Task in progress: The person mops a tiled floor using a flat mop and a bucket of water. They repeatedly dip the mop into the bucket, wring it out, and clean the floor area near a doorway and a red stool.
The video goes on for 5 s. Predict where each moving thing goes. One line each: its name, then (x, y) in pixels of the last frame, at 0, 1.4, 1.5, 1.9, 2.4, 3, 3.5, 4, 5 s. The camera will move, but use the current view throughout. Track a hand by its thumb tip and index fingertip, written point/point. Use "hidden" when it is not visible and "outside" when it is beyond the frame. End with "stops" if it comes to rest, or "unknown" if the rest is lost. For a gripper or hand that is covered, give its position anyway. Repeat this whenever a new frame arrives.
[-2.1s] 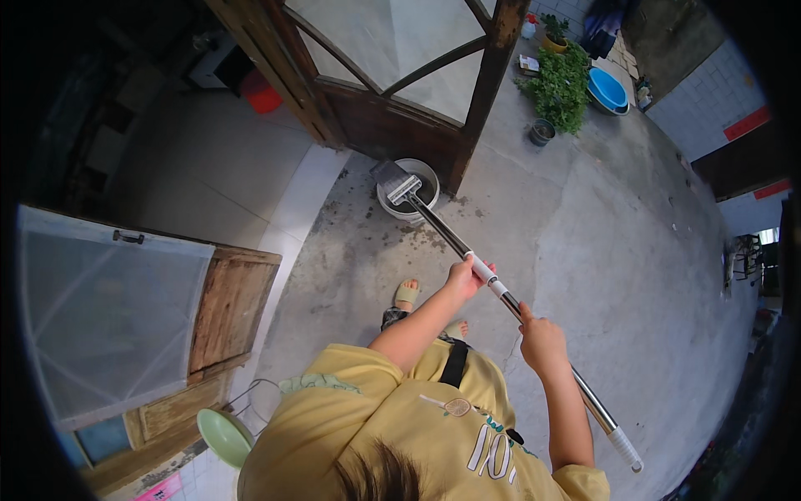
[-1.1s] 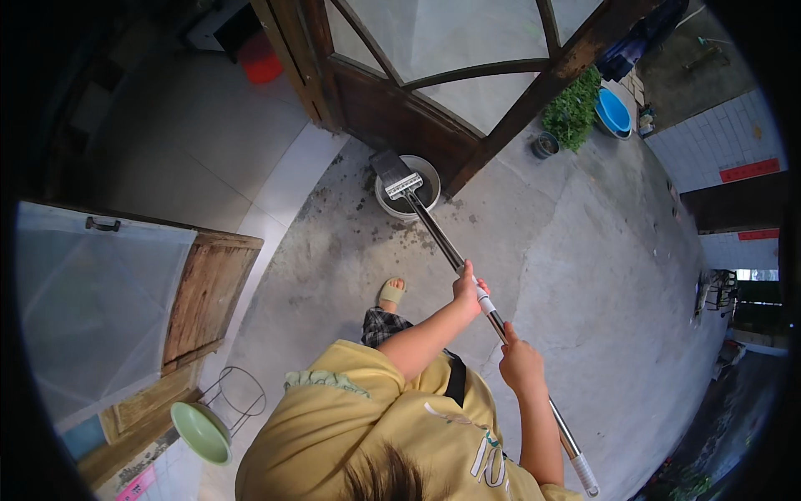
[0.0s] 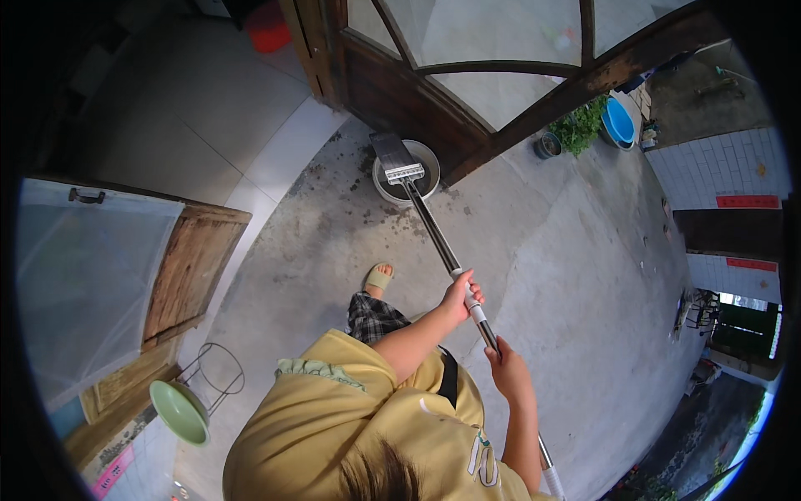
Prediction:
flat mop with steel handle: (474, 308) (470, 317) (470, 318) (465, 314) (472, 311) (465, 309) (502, 326) (518, 319) (527, 315)
left hand: (472, 269)/(469, 280) (462, 275)/(464, 291) (461, 271)/(463, 289) (458, 259)/(455, 278) (462, 264)/(465, 275) (427, 219)/(428, 226) (494, 290)/(494, 298) (479, 241)/(479, 248) (485, 237)/(484, 246)
right hand: (492, 354)/(499, 336) (488, 373)/(494, 363) (487, 373)/(494, 360) (481, 372)/(490, 356) (490, 365)/(498, 347) (542, 458)/(547, 440) (538, 425)/(547, 403) (585, 472)/(597, 446) (603, 467)/(614, 441)

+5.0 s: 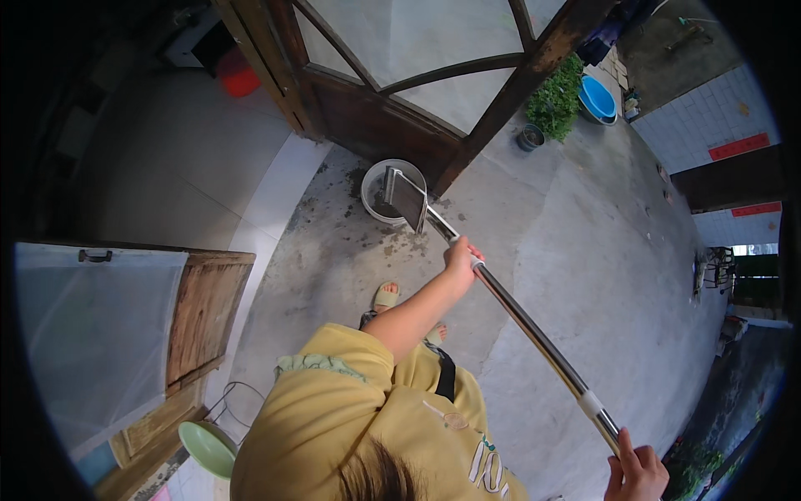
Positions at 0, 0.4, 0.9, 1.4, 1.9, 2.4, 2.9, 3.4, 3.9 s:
flat mop with steel handle: (517, 311) (520, 304) (517, 305) (507, 304) (509, 306) (502, 310) (499, 317) (510, 316) (518, 320)
left hand: (473, 240)/(473, 249) (502, 255)/(502, 262) (453, 224)/(453, 234) (441, 218)/(442, 228) (439, 212)/(440, 226) (436, 210)/(439, 220) (434, 213)/(429, 223) (461, 224)/(460, 234) (498, 268)/(497, 282)
right hand: (613, 456)/(620, 428) (597, 431)/(609, 403) (645, 468)/(654, 441) (636, 468)/(641, 443) (633, 473)/(647, 444) (630, 499)/(638, 489) (630, 497)/outside (587, 482)/(602, 490) (582, 438)/(596, 432)

